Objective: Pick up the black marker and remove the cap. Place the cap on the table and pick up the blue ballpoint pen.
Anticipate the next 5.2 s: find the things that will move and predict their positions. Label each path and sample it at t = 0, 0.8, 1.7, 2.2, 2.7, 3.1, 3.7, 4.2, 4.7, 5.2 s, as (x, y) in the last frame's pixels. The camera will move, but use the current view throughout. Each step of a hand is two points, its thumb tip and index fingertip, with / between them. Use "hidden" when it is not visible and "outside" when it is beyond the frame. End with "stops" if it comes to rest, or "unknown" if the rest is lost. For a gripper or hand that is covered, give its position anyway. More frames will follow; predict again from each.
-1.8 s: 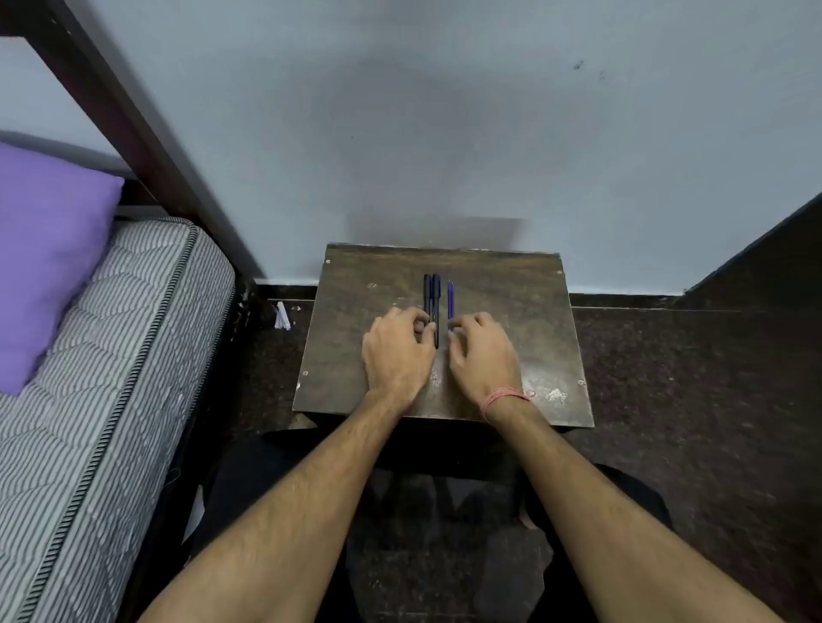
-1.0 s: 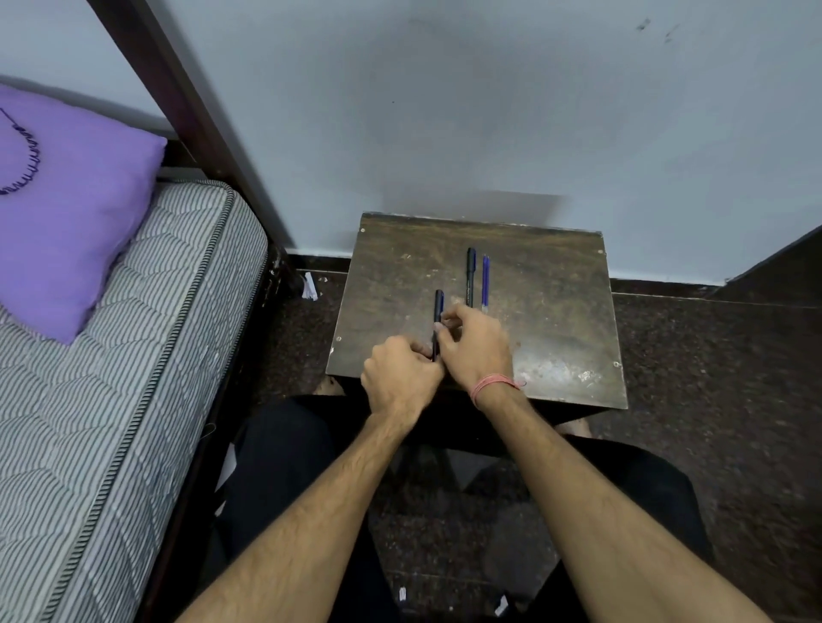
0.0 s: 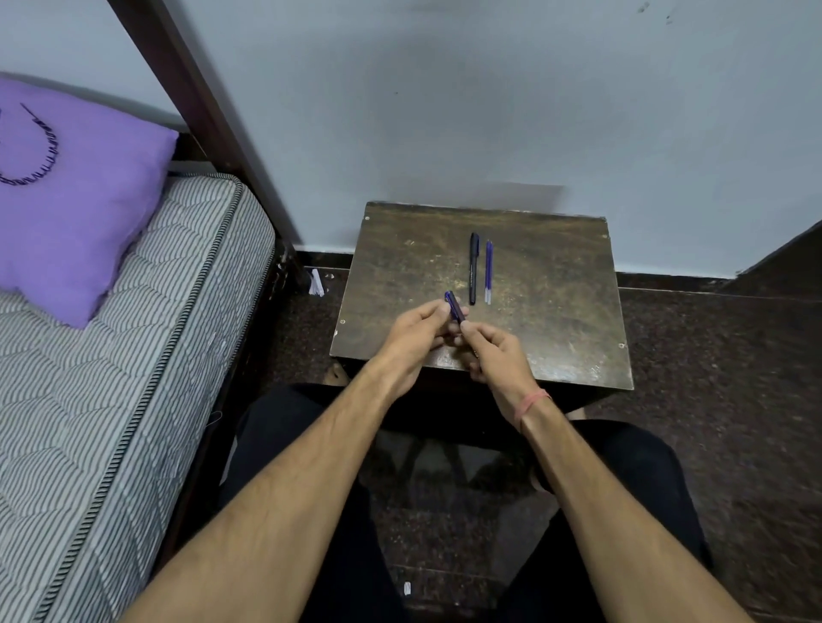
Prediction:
black pen barrel: (462, 324) (453, 309) (465, 331) (451, 310) (453, 312) (460, 336) (460, 338) (459, 322) (454, 318) (455, 312)
dark pen cap: (452, 304) (438, 296) (421, 268) (419, 258) stops
blue-tipped pen grip section: hidden hidden (460, 318) (449, 294) (450, 295) (453, 301) (454, 297) (450, 300) (444, 295) (448, 294)
left hand: (445, 307)/(464, 309) (441, 300)/(453, 296) (426, 271)/(423, 269) (424, 258)/(414, 254) (427, 272)/(429, 283) (451, 305)/(468, 306) (457, 302)/(462, 307) (457, 304)/(465, 306) (452, 300)/(458, 305) (449, 296)/(459, 296)
right hand: (461, 327)/(448, 334) (456, 311)/(445, 309) (468, 342)/(451, 340) (445, 321)/(447, 318) (452, 322)/(443, 320) (459, 325)/(439, 330) (462, 322)/(443, 332) (456, 324)/(439, 341) (455, 320)/(441, 328) (457, 316)/(452, 345)

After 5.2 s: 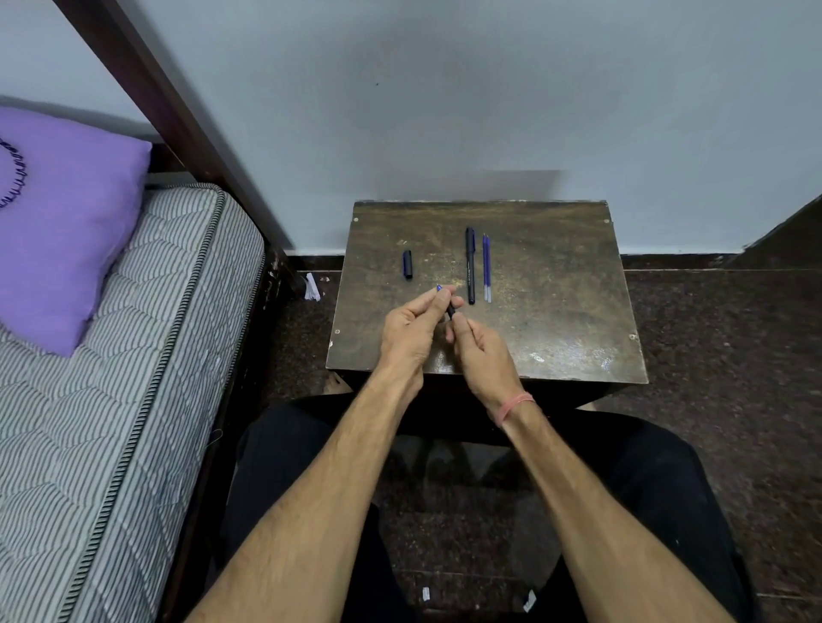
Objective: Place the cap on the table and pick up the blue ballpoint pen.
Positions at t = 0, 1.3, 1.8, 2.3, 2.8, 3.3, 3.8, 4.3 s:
black pen barrel: (453, 315) (456, 322) (459, 319) (459, 319) (461, 318) (459, 320) (454, 329) (472, 335)
blue-tipped pen grip section: (444, 295) (446, 302) (451, 303) (450, 302) (453, 299) (446, 293) (417, 282) (425, 293)
left hand: (446, 297)/(456, 297) (460, 302)/(452, 312) (452, 299)/(458, 305) (446, 305)/(459, 300) (445, 300)/(462, 297) (451, 291)/(448, 298) (411, 279)/(420, 281) (432, 289)/(427, 299)
right hand: (456, 318)/(452, 350) (461, 321)/(450, 349) (465, 321)/(451, 348) (465, 321)/(451, 347) (466, 320)/(451, 345) (461, 321)/(447, 344) (455, 327)/(441, 311) (469, 324)/(458, 318)

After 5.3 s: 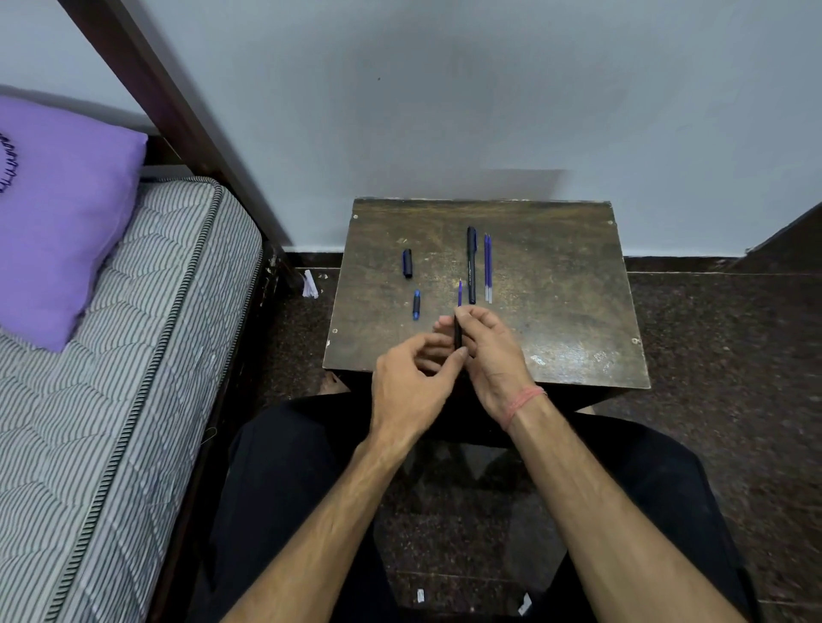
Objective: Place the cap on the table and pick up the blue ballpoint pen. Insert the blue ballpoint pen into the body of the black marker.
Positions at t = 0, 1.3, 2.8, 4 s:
black pen barrel: (457, 335) (483, 335) (456, 331) (458, 331)
blue ink refill: (460, 295) (546, 253) (529, 256) (529, 256)
left hand: (464, 349)/(453, 346) (493, 337)/(479, 334) (462, 327)/(452, 325) (466, 329)/(456, 326)
right hand: (457, 313)/(456, 316) (541, 255)/(545, 256) (495, 291)/(496, 292) (502, 289)/(508, 300)

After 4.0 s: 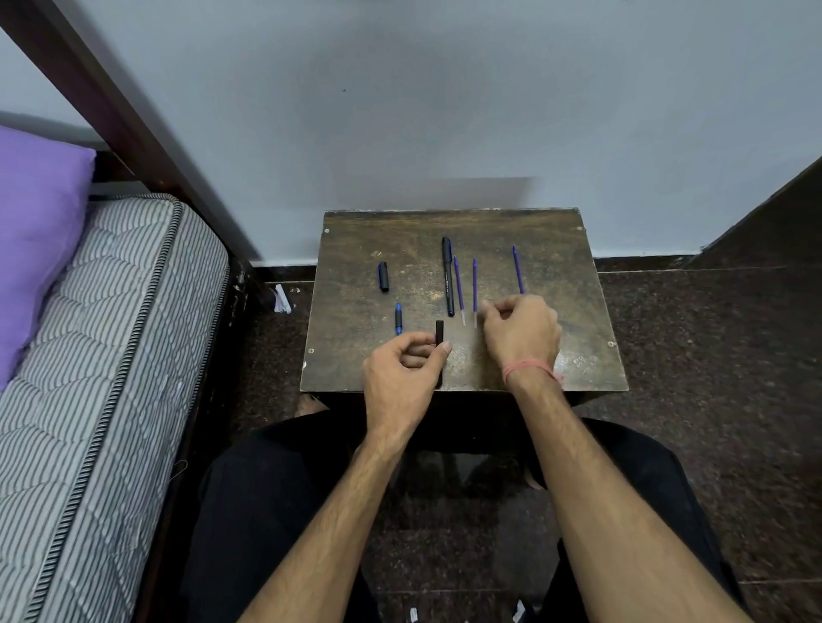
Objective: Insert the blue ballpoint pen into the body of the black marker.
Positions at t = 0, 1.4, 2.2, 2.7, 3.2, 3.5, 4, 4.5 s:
black pen barrel: (439, 344) (438, 345) (438, 343) (436, 340) (436, 340) (435, 339) (424, 327) (439, 328)
blue ink refill: (475, 290) (467, 261) (453, 265) (433, 284) (436, 304) (434, 312) (412, 291) (436, 285)
left hand: (447, 343)/(437, 339) (443, 347)/(434, 336) (441, 348)/(434, 336) (439, 346)/(432, 336) (439, 347)/(433, 335) (438, 347)/(434, 332) (416, 328)/(425, 324) (415, 307)/(399, 315)
right hand: (480, 299)/(487, 309) (460, 274)/(462, 264) (449, 289)/(447, 280) (432, 311)/(433, 302) (426, 302)/(428, 307) (424, 290)/(422, 300) (424, 355)/(421, 319) (435, 344)/(437, 325)

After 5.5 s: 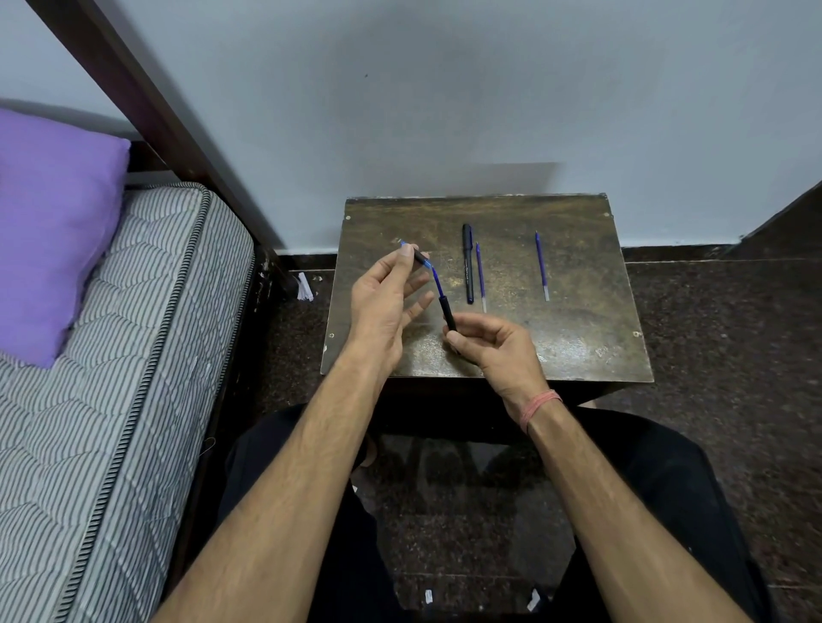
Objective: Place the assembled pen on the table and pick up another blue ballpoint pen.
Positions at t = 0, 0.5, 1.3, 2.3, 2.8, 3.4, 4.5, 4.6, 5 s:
blue-tipped pen grip section: (417, 254) (411, 258) (416, 259) (434, 282) (432, 288) stops
left hand: (412, 251)/(420, 254) (403, 251)/(409, 254) (409, 256)/(414, 259) (425, 277)/(439, 276) (428, 287)/(426, 279) (422, 297)/(425, 286) (425, 290)/(428, 286) (433, 285)/(429, 284) (435, 294)/(433, 284)
right hand: (448, 338)/(447, 317) (444, 339)/(445, 318) (444, 340)/(443, 320) (449, 332)/(448, 316) (451, 331)/(449, 322) (454, 330)/(448, 327) (458, 324)/(444, 332) (460, 322)/(446, 329) (447, 323)/(443, 325)

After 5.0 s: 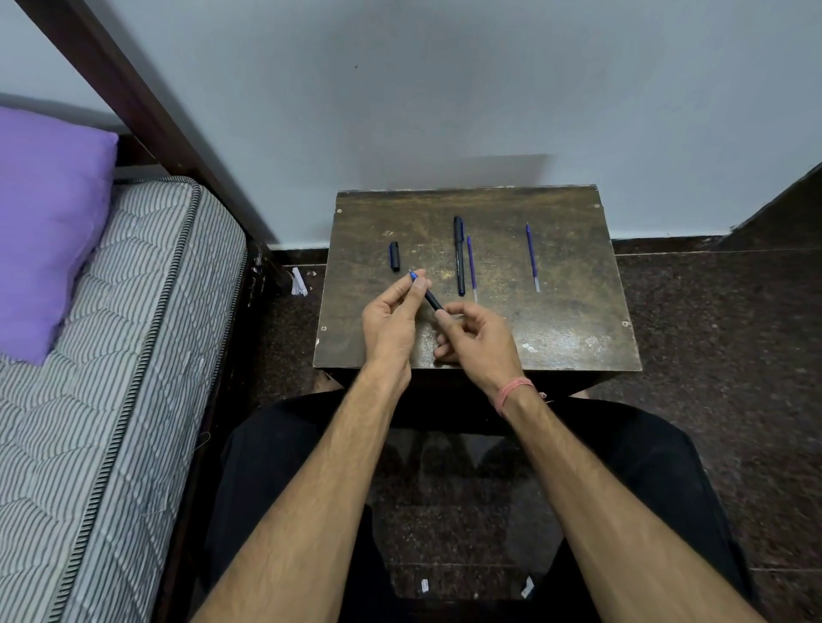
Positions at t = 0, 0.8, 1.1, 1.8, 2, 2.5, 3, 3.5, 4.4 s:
black pen barrel: (435, 306) (444, 304) (446, 297) (438, 302) (438, 300) (436, 299) (443, 298) (418, 268) (406, 277)
dark pen cap: (394, 256) (394, 256) (394, 256) (404, 262) (403, 262) (413, 269) (432, 277) (409, 231) (406, 236)
left hand: (426, 286)/(424, 276) (427, 289)/(433, 279) (413, 263)/(407, 265) (395, 256)/(400, 263) (393, 258)/(400, 265) (404, 260)/(405, 265) (428, 273)/(424, 274) (418, 255)/(410, 256) (415, 245)/(403, 247)
right hand: (438, 315)/(434, 316) (449, 303)/(445, 328) (453, 301)/(440, 326) (445, 312)/(434, 321) (443, 312)/(431, 321) (445, 310)/(432, 319) (450, 308)/(442, 329) (417, 275)/(420, 280) (440, 275)/(445, 259)

